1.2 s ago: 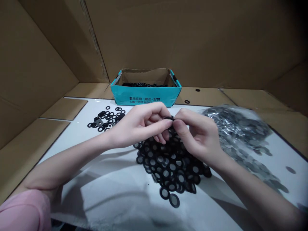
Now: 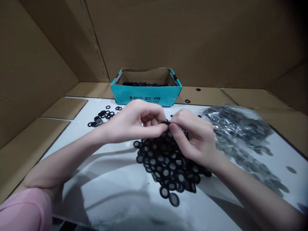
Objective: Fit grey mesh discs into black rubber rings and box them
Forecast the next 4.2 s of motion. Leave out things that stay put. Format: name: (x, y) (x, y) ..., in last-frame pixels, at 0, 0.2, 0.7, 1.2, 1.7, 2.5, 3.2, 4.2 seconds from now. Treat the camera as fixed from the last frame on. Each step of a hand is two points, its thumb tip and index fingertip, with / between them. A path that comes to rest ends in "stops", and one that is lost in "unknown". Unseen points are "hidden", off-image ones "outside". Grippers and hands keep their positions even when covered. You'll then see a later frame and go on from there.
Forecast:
black rubber ring with mesh disc: (166, 123) (169, 122) (172, 129) (166, 126) (174, 127) (168, 124) (174, 127) (168, 125)
left hand: (167, 129)/(160, 133) (172, 132)/(166, 128) (174, 137)/(174, 129) (166, 130)/(161, 131) (181, 141)/(177, 123) (170, 129)/(164, 131) (181, 138)/(177, 126) (170, 130)/(169, 127)
right hand: (171, 125)/(173, 136) (174, 122)/(174, 134) (174, 125)/(174, 139) (171, 126)/(170, 137) (177, 121)/(177, 137) (172, 125)/(172, 137) (175, 122)/(173, 137) (171, 124)/(165, 125)

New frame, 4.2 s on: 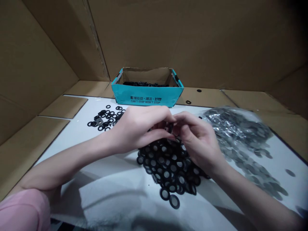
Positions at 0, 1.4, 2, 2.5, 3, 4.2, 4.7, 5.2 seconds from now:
black rubber ring: hidden (100, 108) (100, 108) (101, 106) (108, 106) (157, 141) (145, 121) (162, 115)
grey mesh disc: hidden hidden hidden hidden (259, 149) (161, 137) (191, 101) (184, 107)
left hand: (172, 132)/(171, 129) (106, 115)/(104, 112) (102, 115)/(101, 113) (104, 111)/(104, 108) (112, 107)/(109, 108) (151, 137)/(154, 143) (146, 121)/(145, 117) (161, 119)/(163, 110)
right hand: (174, 126)/(167, 127) (205, 138)/(200, 134) (255, 173)/(256, 170) unknown

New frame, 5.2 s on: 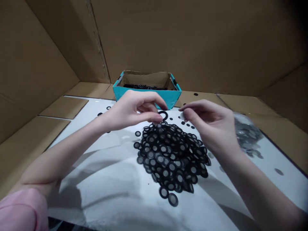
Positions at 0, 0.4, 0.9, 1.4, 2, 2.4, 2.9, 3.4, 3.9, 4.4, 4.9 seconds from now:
black rubber ring: (163, 116) (172, 124) (168, 126) (169, 130) (167, 133) (165, 137) (175, 126) (179, 133) (179, 136) (174, 137) (173, 130)
grey mesh disc: (182, 109) (180, 119) (169, 122) (168, 129) (166, 132) (164, 136) (173, 127) (178, 133) (177, 135) (173, 137) (172, 130)
left hand: (161, 119)/(163, 112) (175, 131)/(172, 114) (171, 128)/(166, 125) (171, 133)/(164, 134) (165, 138)/(158, 137) (164, 142)/(156, 141) (177, 129)/(169, 130) (180, 135)/(169, 135) (177, 135)/(168, 137) (172, 140)/(166, 141) (174, 134)/(167, 136)
right hand: (182, 110)/(182, 112) (173, 123)/(186, 117) (170, 120)/(173, 132) (171, 127)/(175, 138) (171, 130)/(175, 143) (170, 132)/(174, 145) (170, 131)/(171, 138) (167, 139)/(171, 146) (170, 142)/(172, 148) (169, 143)/(170, 148) (175, 132)/(177, 142)

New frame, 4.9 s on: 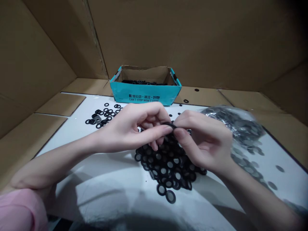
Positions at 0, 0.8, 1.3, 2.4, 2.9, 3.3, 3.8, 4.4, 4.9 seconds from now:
black rubber ring: (169, 126) (169, 127) (162, 132) (169, 128) (174, 126) (173, 133) (174, 137) (169, 136) (166, 124)
grey mesh disc: (169, 126) (169, 127) (162, 132) (169, 128) (174, 126) (173, 133) (174, 137) (169, 136) (166, 124)
left hand: (171, 131)/(164, 133) (170, 132)/(165, 134) (161, 136)/(156, 139) (168, 133)/(163, 135) (173, 136)/(177, 121) (176, 145)/(175, 134) (172, 142)/(180, 135) (163, 134)/(168, 134) (156, 127)/(160, 115)
right hand: (172, 129)/(175, 140) (170, 132)/(176, 144) (164, 135)/(169, 144) (171, 130)/(176, 141) (178, 123)/(176, 139) (175, 128)/(170, 144) (175, 131)/(162, 136) (163, 141)/(162, 138) (165, 130)/(162, 124)

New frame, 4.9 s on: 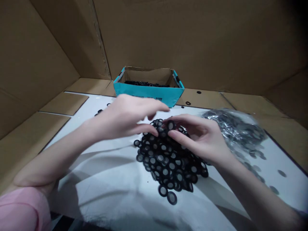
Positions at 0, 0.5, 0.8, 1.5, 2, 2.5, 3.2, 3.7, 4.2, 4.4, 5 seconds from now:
black rubber ring: (170, 126) (170, 134) (170, 135) hidden hidden hidden hidden hidden hidden hidden hidden
grey mesh disc: (170, 126) (170, 134) (170, 135) hidden hidden hidden hidden hidden hidden hidden hidden
black rubber ring: hidden hidden hidden (112, 109) (112, 108) (129, 111) (159, 126) (160, 128) (158, 132) (160, 132) (161, 126)
grey mesh disc: hidden hidden hidden hidden (228, 150) (193, 130) (159, 126) (161, 128) (158, 132) (160, 132) (161, 126)
left hand: (160, 129)/(165, 117) (115, 117)/(111, 113) (112, 118)/(111, 114) (111, 115)/(113, 114) (111, 114)/(112, 113) (129, 114)/(125, 113) (153, 129)/(151, 126) (162, 129)/(156, 132) (158, 138)/(149, 139) (161, 136)/(150, 139) (163, 127)/(157, 128)
right hand: (169, 132)/(166, 126) (171, 136)/(168, 132) (176, 135)/(172, 127) (225, 157)/(225, 154) (230, 150)/(233, 152) (195, 131)/(195, 132) (160, 127)/(164, 126) (160, 129)/(164, 140) (161, 133)/(164, 143) (162, 132)/(165, 142) (165, 128)/(165, 137)

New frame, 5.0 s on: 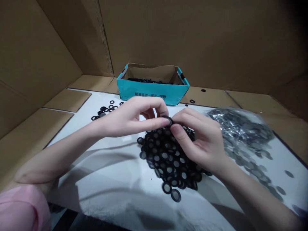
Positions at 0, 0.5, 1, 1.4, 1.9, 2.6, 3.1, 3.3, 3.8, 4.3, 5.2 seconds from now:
black rubber ring: (167, 122) (172, 121) (173, 126) (178, 130) (173, 132) (175, 127) (169, 130) (173, 126) (167, 131) (169, 128) (176, 134)
grey mesh disc: (167, 122) (172, 121) (173, 126) (178, 130) (173, 132) (175, 128) (169, 130) (173, 126) (167, 131) (169, 128) (176, 134)
left hand: (170, 124)/(163, 125) (177, 124)/(168, 127) (175, 127)/(167, 129) (179, 130)/(170, 133) (175, 134)/(167, 136) (177, 130)/(170, 132) (168, 134)/(163, 137) (176, 133)/(169, 133) (166, 135)/(162, 138) (168, 134)/(164, 133) (175, 144)/(178, 135)
right hand: (171, 124)/(171, 133) (171, 124)/(175, 137) (175, 129)/(176, 139) (175, 134)/(179, 144) (175, 135)/(177, 145) (175, 134)/(179, 148) (171, 132)/(179, 143) (176, 131)/(183, 145) (170, 134)/(175, 142) (172, 131)/(176, 142) (178, 131)/(173, 145)

